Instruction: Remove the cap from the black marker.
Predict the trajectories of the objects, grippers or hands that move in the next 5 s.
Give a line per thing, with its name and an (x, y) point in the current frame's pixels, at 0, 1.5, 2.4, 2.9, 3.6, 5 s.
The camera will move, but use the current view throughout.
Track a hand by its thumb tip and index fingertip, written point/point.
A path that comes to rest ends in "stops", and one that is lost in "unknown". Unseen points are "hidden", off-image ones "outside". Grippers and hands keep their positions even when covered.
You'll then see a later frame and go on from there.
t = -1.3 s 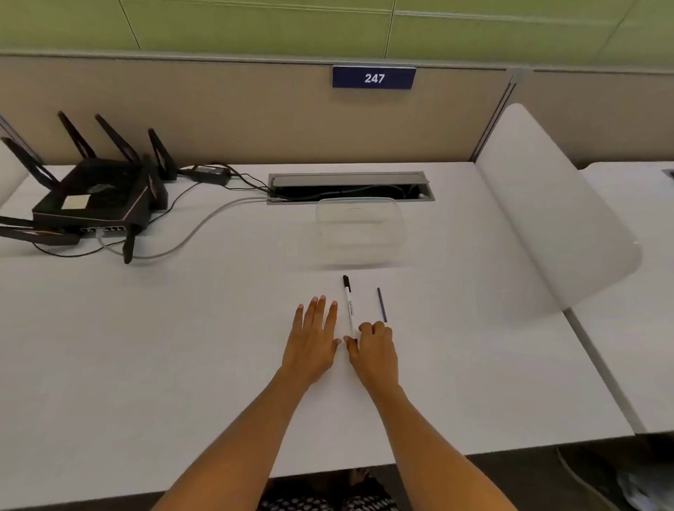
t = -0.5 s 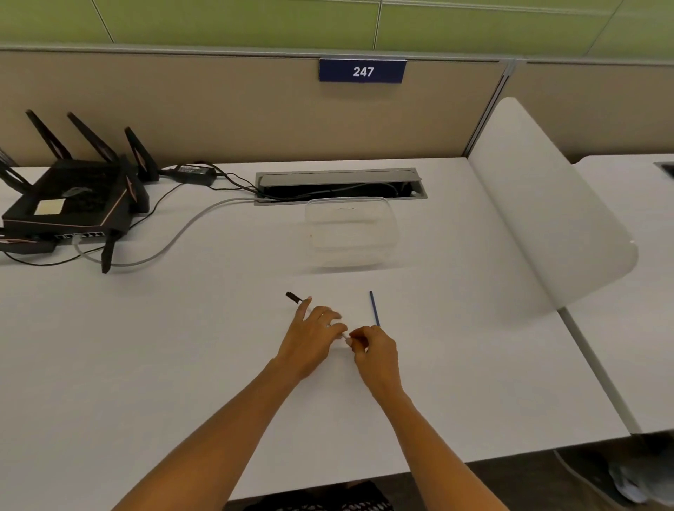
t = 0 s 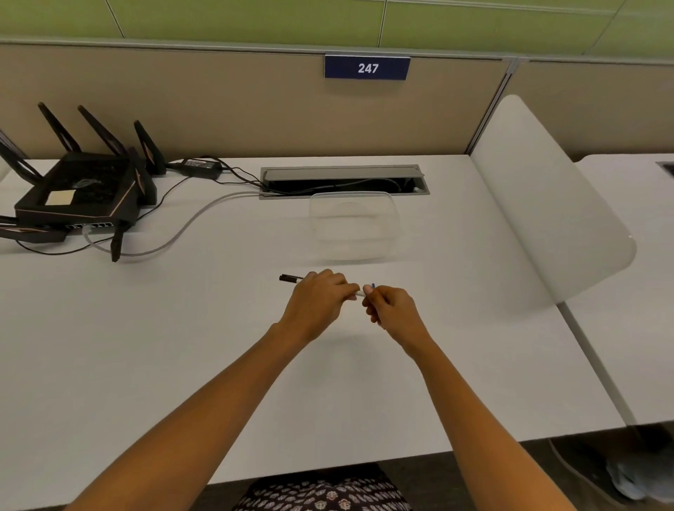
white marker with black cap: (324, 287) (306, 241) (304, 234) stops
left hand: (348, 292)/(353, 290) (335, 244)/(344, 245) (332, 236)/(341, 237) (332, 237)/(340, 236) (328, 232)/(336, 233) (334, 235)/(339, 233)
right hand: (368, 285)/(364, 308) (361, 247)/(359, 255) (356, 241)/(356, 237) (360, 242)/(357, 240) (354, 235)/(353, 236) (354, 239)/(351, 238)

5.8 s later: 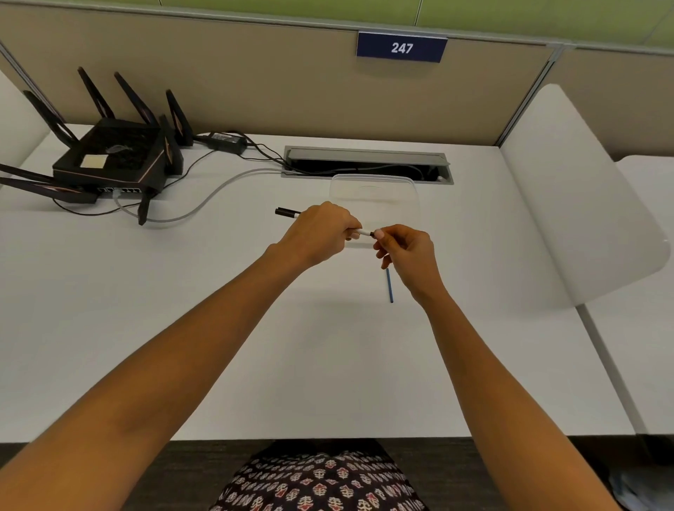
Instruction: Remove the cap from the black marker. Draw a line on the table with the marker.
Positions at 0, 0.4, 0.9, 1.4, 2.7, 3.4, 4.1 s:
white marker with black cap: (324, 222) (326, 227) (331, 230) (293, 223) (312, 245) (330, 252) (358, 258)
short black cartridge plug: hidden hidden hidden (411, 241) (387, 311) stops
left hand: (351, 227)/(356, 229) (354, 232)/(359, 233) (350, 234)/(357, 236) (317, 224)/(321, 233) (337, 251)/(339, 258) (342, 268)/(357, 272) (349, 294)/(365, 273)
right hand: (378, 232)/(372, 236) (377, 238)/(373, 240) (392, 242)/(387, 242) (421, 248)/(418, 248) (387, 319)/(388, 322) (365, 247)/(365, 257) (345, 243)/(345, 254)

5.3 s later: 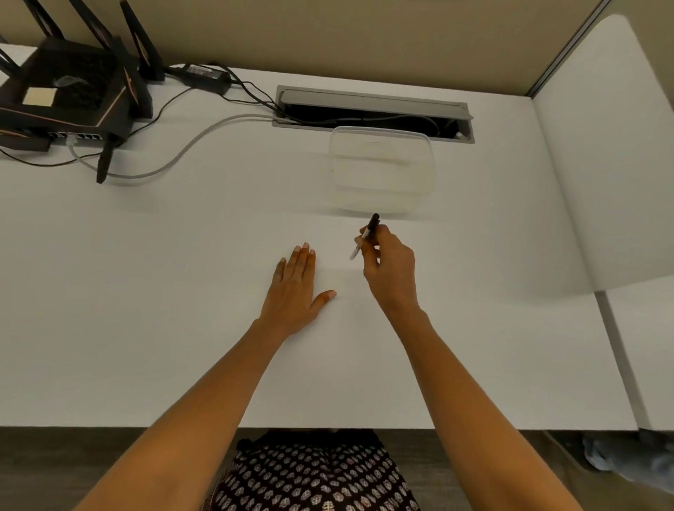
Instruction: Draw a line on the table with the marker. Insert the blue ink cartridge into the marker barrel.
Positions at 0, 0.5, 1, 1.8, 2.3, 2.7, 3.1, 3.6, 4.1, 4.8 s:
white marker with black cap: (364, 237) (374, 214) (369, 224) (365, 245) (372, 226) (365, 232) (379, 224) (395, 215) (380, 230) (329, 247)
blue ink cartridge: hidden hidden hidden hidden hidden hidden (345, 244) (352, 277) stops
left hand: (332, 290)/(308, 252) (330, 293)/(306, 259) (329, 292)/(306, 257) (330, 292)/(307, 259) (329, 292)/(305, 259) (329, 291)/(305, 257) (329, 291)/(305, 258) (329, 292)/(305, 258) (329, 292)/(306, 257) (331, 246)/(332, 246)
right hand: (365, 238)/(366, 236) (374, 215)/(376, 211) (365, 229)/(366, 222) (366, 252)/(365, 249) (368, 221)/(371, 225) (355, 241)/(353, 238) (370, 228)/(366, 227) (381, 219)/(378, 220) (368, 238)/(369, 242) (335, 258)/(339, 257)

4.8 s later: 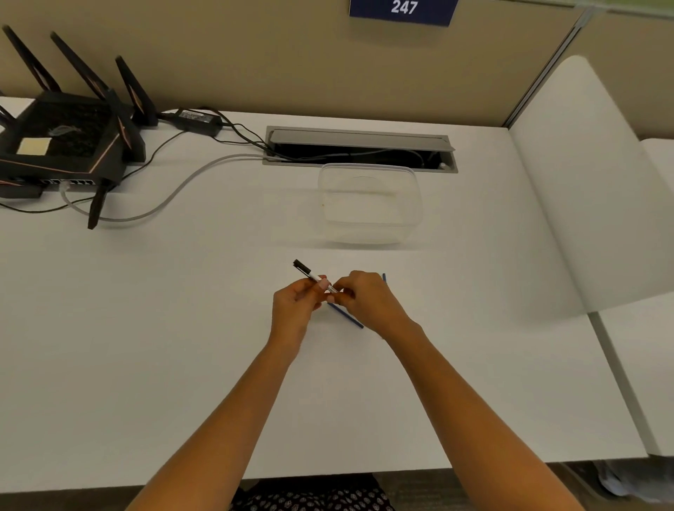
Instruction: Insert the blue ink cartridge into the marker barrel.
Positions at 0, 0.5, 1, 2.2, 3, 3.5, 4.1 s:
white marker with black cap: (322, 282) (297, 284) (282, 279) (280, 260) (284, 257) (296, 258) (302, 263)
blue ink cartridge: (347, 315) (347, 315) (335, 310) (337, 209) (339, 222) stops
left hand: (323, 282)/(325, 280) (294, 281)/(296, 279) (276, 276)/(278, 275) (274, 259)/(277, 257) (278, 256)/(281, 254) (292, 256)/(295, 255) (295, 261)/(298, 259)
right hand: (329, 293)/(332, 291) (350, 288)/(350, 289) (343, 312)/(347, 314) (339, 206)/(348, 206) (355, 198)/(361, 202) (385, 234)/(393, 237) (391, 297)/(394, 295)

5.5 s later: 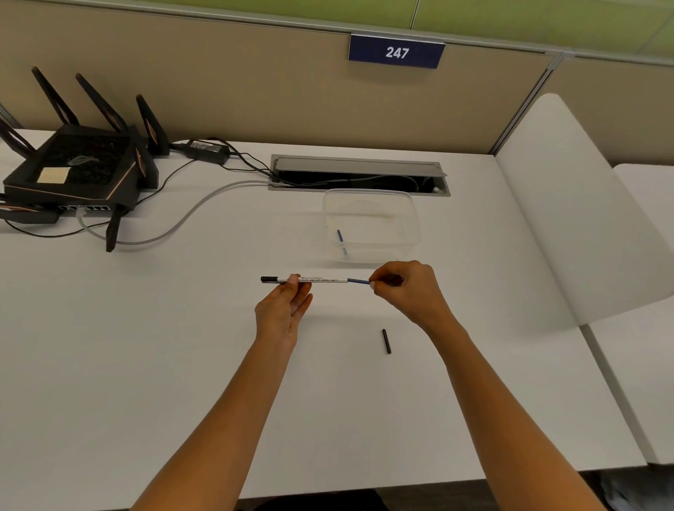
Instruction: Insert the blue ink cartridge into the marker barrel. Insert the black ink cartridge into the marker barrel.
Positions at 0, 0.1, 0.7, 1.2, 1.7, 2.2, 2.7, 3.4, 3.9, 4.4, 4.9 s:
white marker with black cap: (304, 279) (304, 280) (309, 280) (308, 278) (315, 275) (309, 277) (311, 282) (314, 280) (315, 280) (314, 278) (319, 275)
short black cartridge plug: (386, 341) (386, 341) (386, 341) (386, 341) (386, 341) (386, 341) (386, 340) (374, 281) (372, 281) (370, 280) (374, 275)
left hand: (296, 279)/(300, 278) (296, 279)/(299, 278) (301, 280)/(304, 279) (300, 277)/(304, 277) (306, 273)/(311, 274) (301, 276)/(305, 278) (302, 281)/(306, 282) (306, 280)/(310, 281) (307, 279)/(311, 281) (306, 277)/(309, 278) (310, 274)/(314, 275)
right hand: (376, 285)/(370, 283) (375, 285)/(369, 284) (374, 281)/(366, 278) (376, 277)/(373, 271) (366, 276)/(359, 269) (387, 309)/(388, 310) (388, 351)/(394, 350) (385, 286)/(381, 283) (385, 285)/(381, 281) (384, 282)/(378, 278) (387, 271)/(382, 267)

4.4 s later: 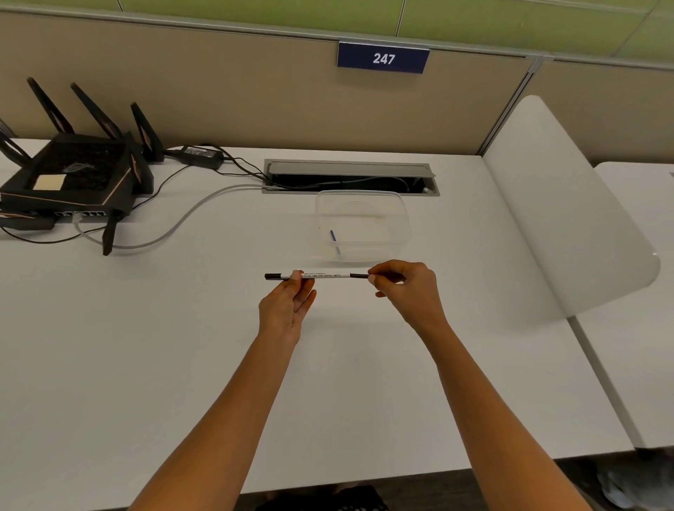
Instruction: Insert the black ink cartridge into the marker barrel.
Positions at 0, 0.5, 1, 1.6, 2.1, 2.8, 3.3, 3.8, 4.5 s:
white marker with black cap: (307, 276) (312, 273) (314, 271) (314, 272) (317, 269) (319, 270) (319, 267) stops
short black cartridge plug: (361, 276) (365, 271) (368, 267) (366, 269) (366, 269) (367, 271) (368, 269) stops
left hand: (299, 275)/(303, 276) (304, 272)/(307, 273) (305, 270)/(309, 271) (306, 272)/(310, 273) (308, 268)/(312, 269) (310, 269)/(313, 268) (312, 265)/(314, 264) stops
right hand: (375, 277)/(369, 274) (377, 266)/(372, 263) (379, 262)/(375, 260) (376, 269)/(374, 265) (368, 269)/(368, 262) (371, 265)/(368, 283) (376, 264)/(369, 273) (373, 263)/(368, 274) (376, 258)/(370, 269)

